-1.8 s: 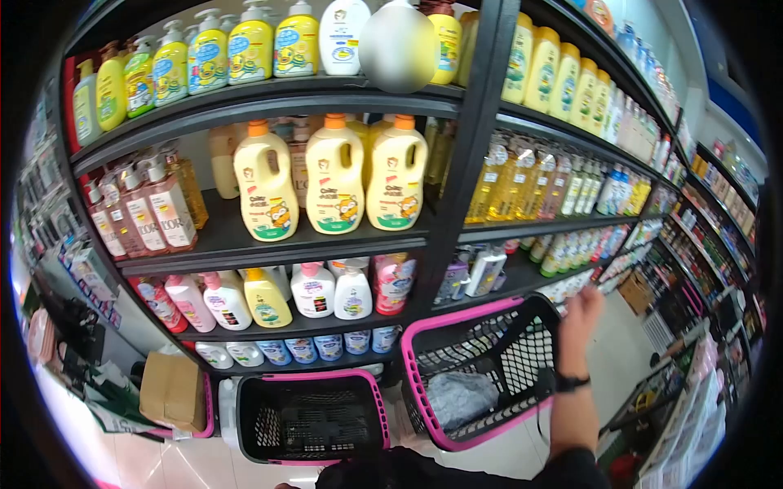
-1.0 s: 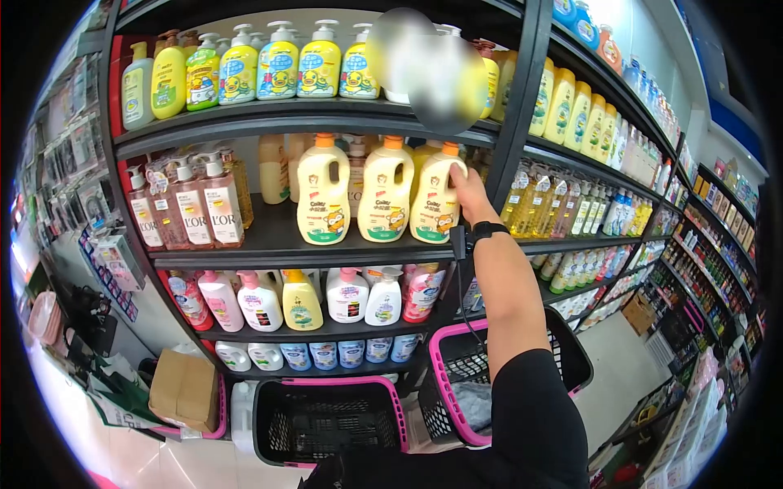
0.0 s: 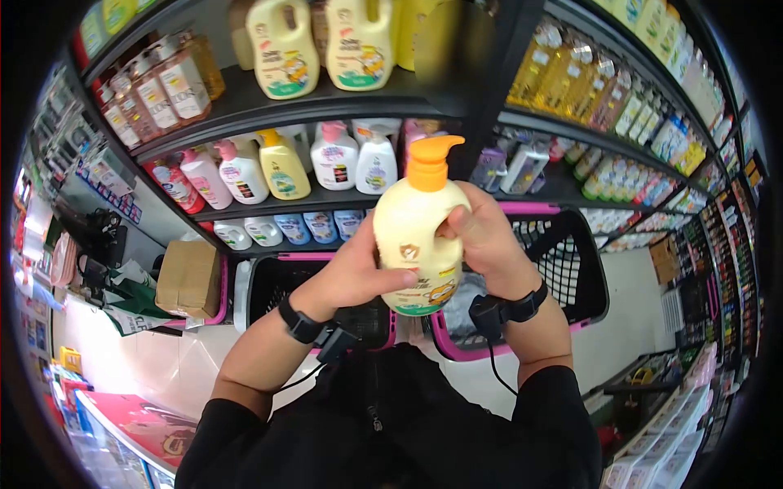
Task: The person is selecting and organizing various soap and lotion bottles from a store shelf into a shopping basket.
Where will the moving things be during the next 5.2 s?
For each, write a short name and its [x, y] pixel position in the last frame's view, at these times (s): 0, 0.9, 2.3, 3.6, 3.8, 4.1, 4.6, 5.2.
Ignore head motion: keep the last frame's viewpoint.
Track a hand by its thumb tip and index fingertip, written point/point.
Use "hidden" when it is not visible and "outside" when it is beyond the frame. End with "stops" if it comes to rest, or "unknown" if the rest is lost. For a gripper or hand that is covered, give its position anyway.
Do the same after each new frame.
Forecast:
cream jug bottle with orange pump: [420, 238] [455, 269] [445, 266] stops
cream jug bottle with orange pump: [360, 39] [360, 39] [360, 39] [372, 64] [364, 132] [380, 243] [476, 266] [472, 289]
left hand: [407, 277]/[403, 209] [278, 454]/[275, 453] [293, 410]/[289, 414] [225, 315]/[225, 314] [247, 265]/[245, 249] [369, 253]/[362, 187] [478, 301]/[474, 235] [445, 300]/[423, 259]
right hand: [459, 203]/[429, 199] [457, 279]/[454, 266] [487, 265]/[488, 265] [395, 9]/[385, 25] [389, 68]/[373, 87] [418, 191]/[396, 205] [505, 290]/[488, 250] [480, 302]/[472, 285]

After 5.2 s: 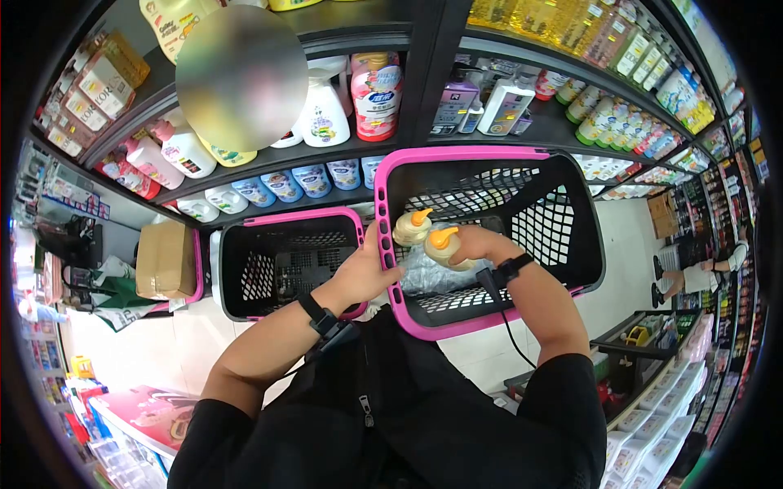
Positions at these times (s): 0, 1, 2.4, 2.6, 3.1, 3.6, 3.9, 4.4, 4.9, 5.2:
cream jug bottle with orange pump: [445, 247] [414, 256] stops
cream jug bottle with orange pump: [175, 24] [175, 24] [175, 24] [176, 11] [174, 15] [158, 171] [238, 263] [418, 242] [435, 264] [423, 277]
left hand: [401, 272]/[375, 222] [405, 278]/[367, 227] [167, 43]/[146, 36] [175, 25]/[176, 9] [178, 28]/[178, 8] [152, 218]/[173, 148] [250, 318]/[257, 238] [320, 309]/[316, 284] [291, 407]/[288, 410] [304, 418]/[305, 424]
right hand: [452, 266]/[444, 244] [428, 250]/[421, 241] [451, 300]/[462, 277] [431, 319]/[442, 303] [434, 317]/[443, 303] [363, 276]/[372, 239] [234, 278]/[241, 229] [426, 263]/[430, 228] [449, 282]/[443, 267] [437, 287]/[432, 281]

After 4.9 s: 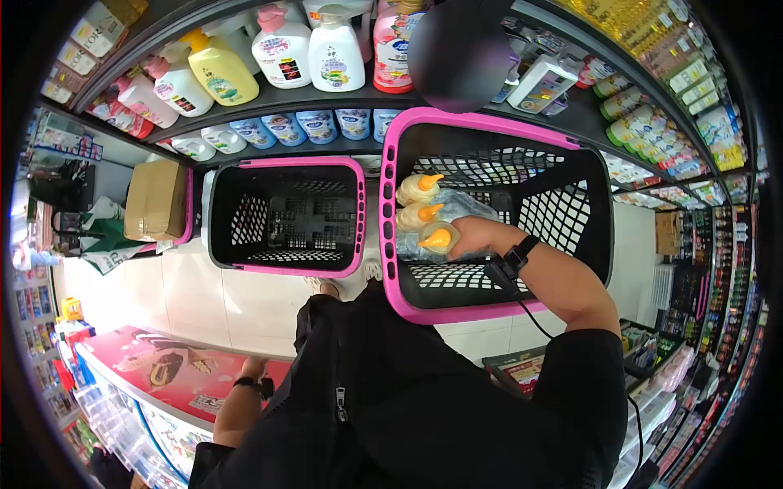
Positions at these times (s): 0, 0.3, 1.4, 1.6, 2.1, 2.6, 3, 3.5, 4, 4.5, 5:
cream jug bottle with orange pump: [438, 238] [422, 247] stops
pink L'OR bottle with white pump: [98, 29] [98, 29] [98, 29] [98, 29] [98, 29] [99, 21] [92, 32] [148, 190] [227, 215] [343, 233] [422, 258]
left hand: [268, 362]/[265, 365] [279, 377]/[280, 382] [266, 327]/[264, 336] [190, 250]/[189, 252] unknown
right hand: [449, 261]/[446, 242] [434, 260]/[430, 253] [433, 259]/[437, 251] [448, 243]/[456, 233] [428, 274]/[435, 256] [432, 279]/[436, 275] [435, 284]/[440, 277] [223, 267]/[205, 179] [196, 293]/[191, 180] [353, 251]/[343, 157] [494, 296]/[504, 248]

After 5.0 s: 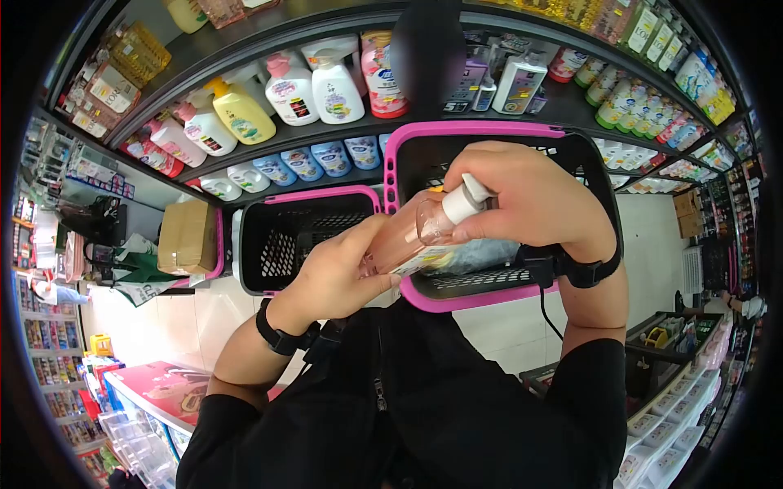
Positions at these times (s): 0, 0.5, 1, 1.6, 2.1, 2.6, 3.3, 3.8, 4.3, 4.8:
pink L'OR bottle with white pump: [418, 236] [485, 194] [454, 193] hidden hidden hidden hidden hidden hidden hidden
pink L'OR bottle with white pump: [111, 88] [111, 88] [111, 88] [111, 88] [111, 88] [114, 82] [120, 80] [116, 111] [133, 181] [141, 224]
left hand: [393, 279]/[388, 219] [354, 281]/[343, 251] [297, 429]/[295, 428] [293, 350]/[285, 349] [119, 148]/[118, 159] [124, 94]/[100, 109] [129, 94]/[110, 109] [122, 129]/[112, 127] [159, 219]/[132, 197] [145, 267]/[141, 223]
right hand: [464, 232]/[463, 191] [486, 189]/[495, 171] [454, 199]/[457, 184] [454, 203]/[460, 188] [482, 187]/[484, 168] [453, 263]/[458, 262] [452, 265]/[456, 263] [451, 253]/[462, 245] [119, 223]/[120, 149] [114, 230]/[122, 183]

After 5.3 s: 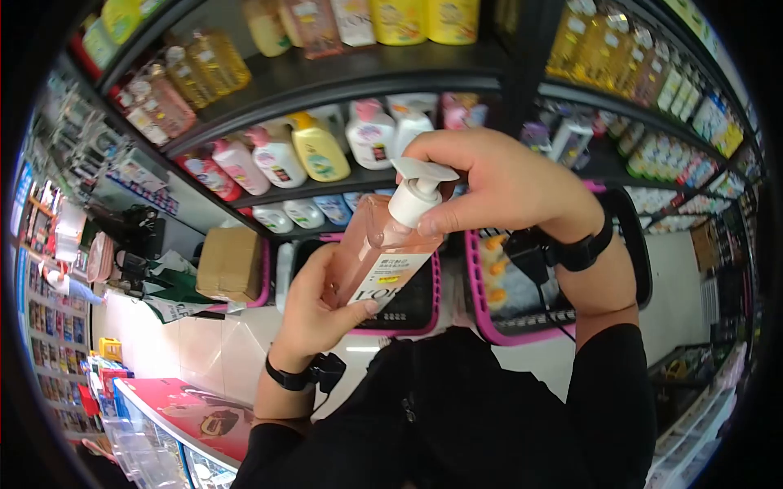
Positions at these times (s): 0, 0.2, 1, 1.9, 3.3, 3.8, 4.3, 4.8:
pink L'OR bottle with white pump: [384, 251] [482, 253] [517, 261] hidden hidden hidden hidden hidden
textured pink bottle with clear cap: [169, 104] [169, 104] [169, 104] [169, 104] hidden hidden hidden [271, 168]
left hand: [376, 306]/[351, 249] [453, 305]/[437, 250] [383, 414]/[373, 414] [397, 413]/[388, 422] unknown
right hand: [428, 232]/[410, 184] [533, 241]/[528, 207] [524, 267]/[525, 258] [505, 263]/[506, 254] unknown

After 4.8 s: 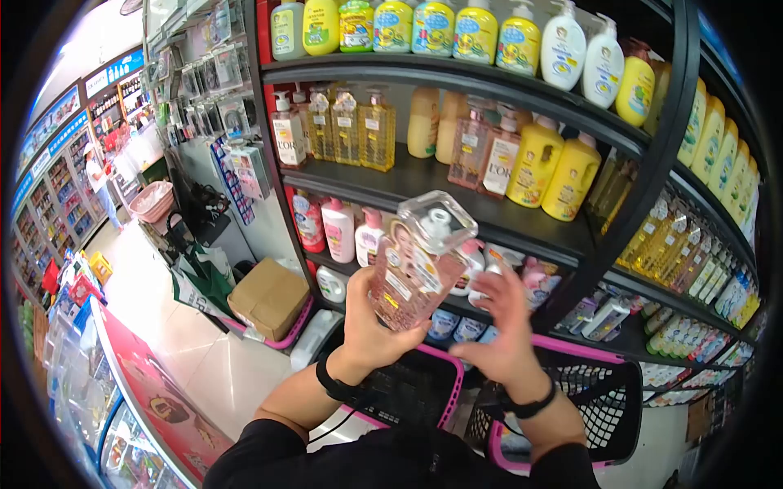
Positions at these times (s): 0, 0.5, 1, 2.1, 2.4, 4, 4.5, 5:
textured pink bottle with clear cap: [414, 269] [487, 372] [527, 410] [549, 418] [532, 414] hidden hidden hidden
left hand: [425, 320]/[382, 269] [493, 415]/[488, 375] [516, 444]/[518, 414] outside outside unknown
right hand: [452, 348]/[501, 271] [520, 393]/[520, 339] [589, 402]/[580, 374] [537, 427]/[540, 416] [524, 428]/[524, 414] unknown

